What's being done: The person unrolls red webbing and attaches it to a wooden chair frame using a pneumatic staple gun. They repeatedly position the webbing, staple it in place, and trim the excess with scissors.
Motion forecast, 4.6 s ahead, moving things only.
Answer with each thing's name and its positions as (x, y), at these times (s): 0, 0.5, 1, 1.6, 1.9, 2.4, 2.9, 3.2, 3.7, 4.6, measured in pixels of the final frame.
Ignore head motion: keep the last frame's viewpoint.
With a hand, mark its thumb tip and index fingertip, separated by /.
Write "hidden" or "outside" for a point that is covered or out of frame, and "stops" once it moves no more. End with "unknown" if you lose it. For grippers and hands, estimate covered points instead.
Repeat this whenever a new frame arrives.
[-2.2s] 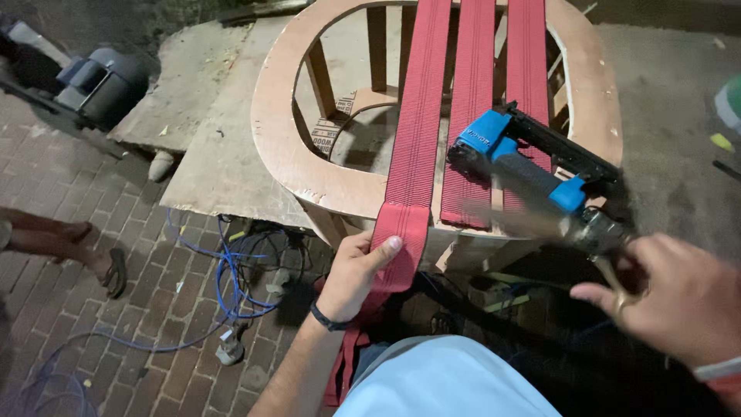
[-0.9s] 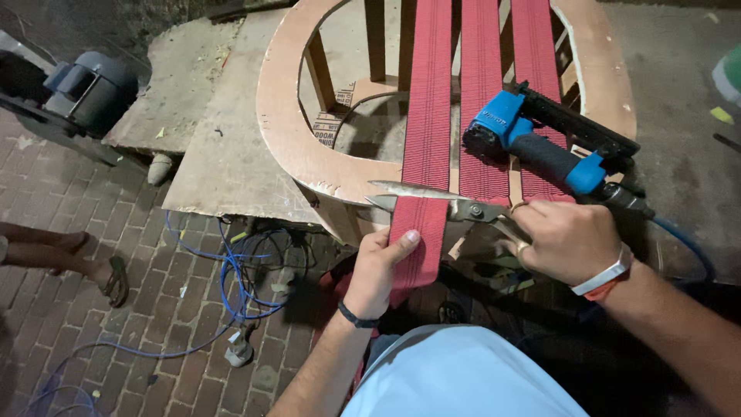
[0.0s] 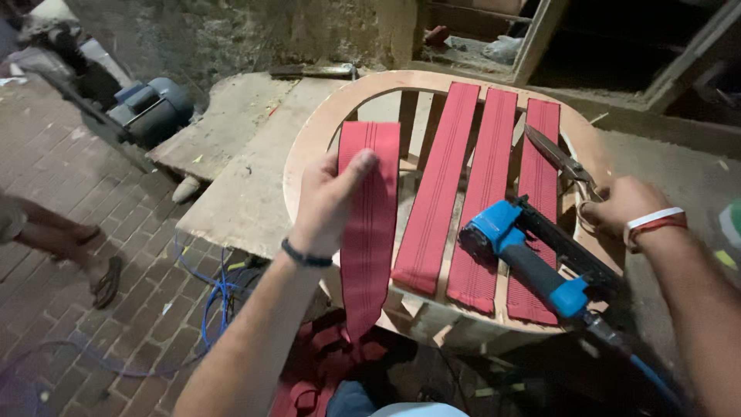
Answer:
blue pneumatic staple gun: (527, 253) (527, 253) (527, 253) (527, 253) (527, 253) (527, 253) (523, 258) (527, 248) (470, 81) (459, 73)
long red webbing strap: (368, 220) (388, 181) (398, 190) (404, 179) (406, 178) (404, 180) (399, 203) (401, 204) (405, 187) (406, 186)
left hand: (366, 153)/(376, 153) (421, 68)/(427, 73) (421, 109)/(419, 89) (433, 99)/(435, 96) (429, 96)/(432, 91) (435, 101)/(438, 93) (441, 109)/(440, 90) (441, 110)/(439, 90) (441, 107)/(439, 87) (444, 114)/(405, 75)
right hand: (586, 213)/(596, 210) (504, 134)/(517, 124) (439, 107)/(443, 91) (441, 89)/(443, 88) (440, 88)/(446, 94) (439, 85)/(452, 87) (511, 311)/(550, 288) (524, 289)/(563, 259) (462, 89)/(466, 96) (454, 81)/(458, 88)

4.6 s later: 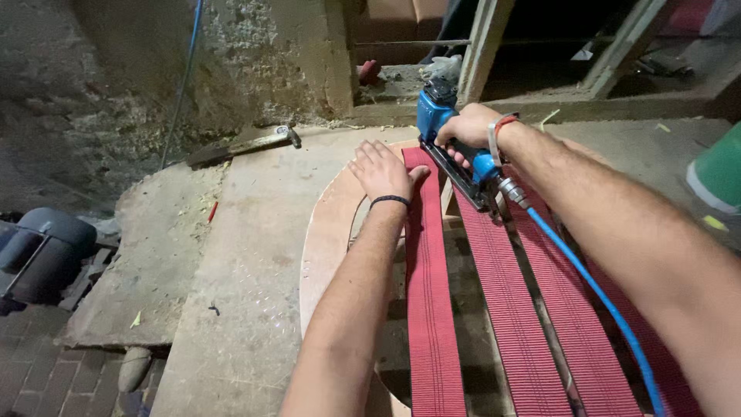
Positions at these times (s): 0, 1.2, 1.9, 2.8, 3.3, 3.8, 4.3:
blue pneumatic staple gun: (454, 141) (499, 167) outside outside outside outside outside
long red webbing strap: (428, 278) (418, 284) outside stops
green plastic bucket: (718, 171) (718, 171) (718, 171) (718, 171) (718, 171) outside outside
left hand: (428, 172)/(370, 140) (426, 170)/(370, 142) (704, 341)/(705, 269) outside outside outside outside
right hand: (439, 142)/(445, 148) (486, 135)/(477, 155) outside outside outside outside outside

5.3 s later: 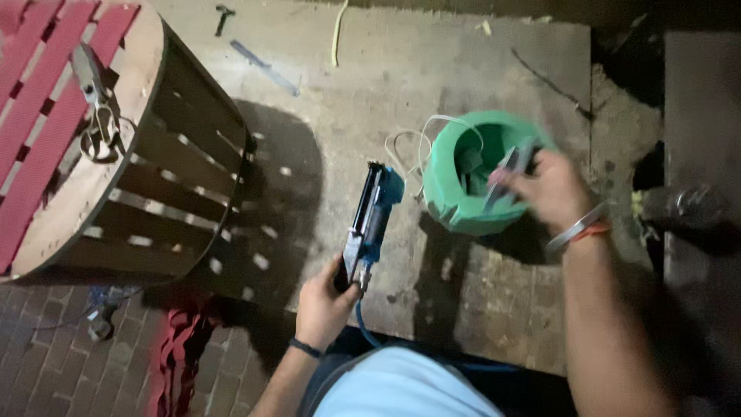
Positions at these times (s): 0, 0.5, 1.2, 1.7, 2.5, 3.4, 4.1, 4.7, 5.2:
blue pneumatic staple gun: (370, 222) (358, 236) (349, 262) (347, 276) (314, 268) (63, 273) outside outside (49, 1)
long red webbing strap: (179, 353) (179, 353) (179, 353) (179, 353) (179, 353) (179, 353) (179, 353) (205, 158) (243, 166)
strip of metal staples: (500, 180) (459, 248) (468, 243) (468, 242) hidden hidden hidden hidden hidden
left hand: (356, 286)/(345, 255) (346, 303)/(333, 268) (341, 324)/(325, 288) (328, 338)/(319, 294) (314, 332)/(298, 292) (18, 396)/(41, 329) outside (5, 150)/(26, 129) (23, 166)/(31, 144)
right hand: (496, 179)/(503, 176) (452, 260)/(456, 250) (458, 246)/(463, 237) (471, 239)/(477, 226) (342, 252)/(310, 241) (117, 249)/(123, 235) outside outside/(37, 2) (42, 1)/(46, 6)

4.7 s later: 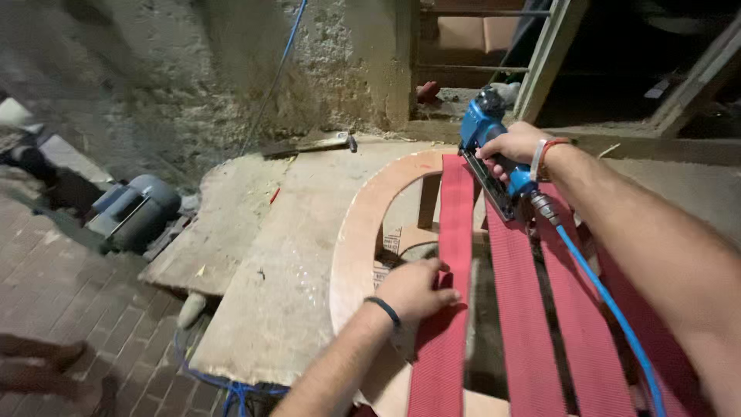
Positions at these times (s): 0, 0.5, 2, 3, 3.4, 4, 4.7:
blue pneumatic staple gun: (496, 151) (485, 159) (592, 319) (592, 319) (592, 319) (578, 328) outside
long red webbing strap: (449, 290) (481, 297) (432, 291) (445, 315) (444, 315) (454, 319) (483, 319)
left hand: (458, 297)/(444, 272) (465, 315)/(448, 288) (457, 251)/(476, 253) (462, 399)/outside (458, 384)/(465, 391) (466, 392)/(470, 399) (493, 400)/(496, 414)
right hand: (478, 153)/(486, 160) (473, 158)/(476, 162) outside/(502, 336) (475, 388)/(499, 329) outside/(498, 326) (562, 352)/(592, 324) outside

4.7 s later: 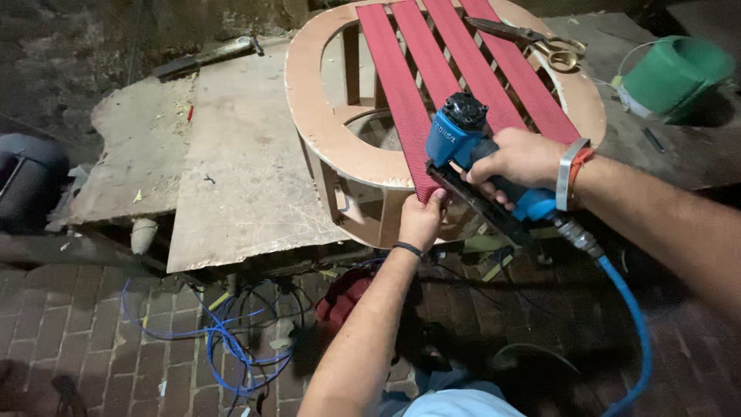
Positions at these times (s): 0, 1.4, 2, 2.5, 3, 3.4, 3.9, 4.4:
large brass-handled scissors: (530, 37) (516, 41) (548, 91) (493, 163) (481, 168) (489, 127) (515, 38) hidden
blue pneumatic staple gun: (480, 162) (522, 104) stops
long red webbing strap: (419, 174) (408, 196) (412, 206) (426, 197) (429, 216) (427, 208) (416, 170) (371, 144)
left hand: (442, 190)/(446, 201) (412, 201)/(412, 203) (416, 201)/(417, 202) (429, 197)/(434, 194) (431, 205)/(436, 201) (430, 200)/(434, 195) (408, 151)/(400, 133) (351, 75)/(348, 66)
right hand: (470, 178)/(483, 187) (536, 68)/(535, 48) (562, 137)/(580, 125) (508, 202)/(531, 170) (496, 205)/(521, 173) (511, 165)/(521, 147) (520, 72)/(540, 67) (468, 33)/(468, 25)

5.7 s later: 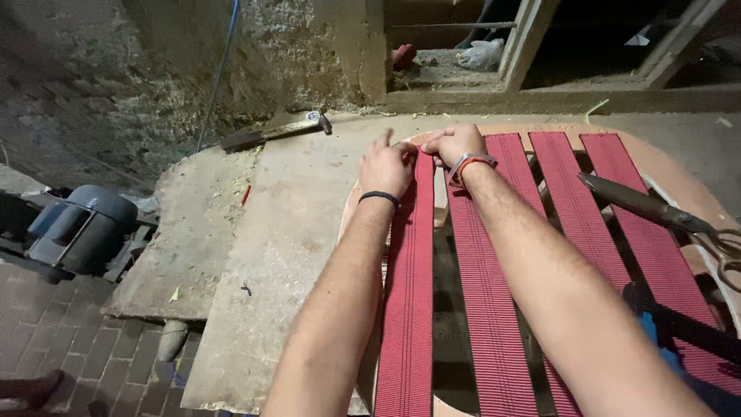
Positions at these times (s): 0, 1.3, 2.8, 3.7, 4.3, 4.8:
blue pneumatic staple gun: (677, 342) (577, 210) (446, 143) (449, 152) (582, 287) (589, 303)
long red webbing strap: (408, 278) (417, 296) (419, 287) (414, 290) (414, 302) (408, 300)
left hand: (410, 158)/(412, 148) (425, 162)/(415, 142) (431, 173)/(370, 139) (428, 173)/(371, 139) (424, 184)/(412, 157) (448, 234)/(414, 214)
right hand: (423, 146)/(425, 145) (551, 225)/(559, 222) (434, 151)/(440, 156) (433, 156)/(442, 163) (534, 343)/(557, 290) outside/(488, 345)

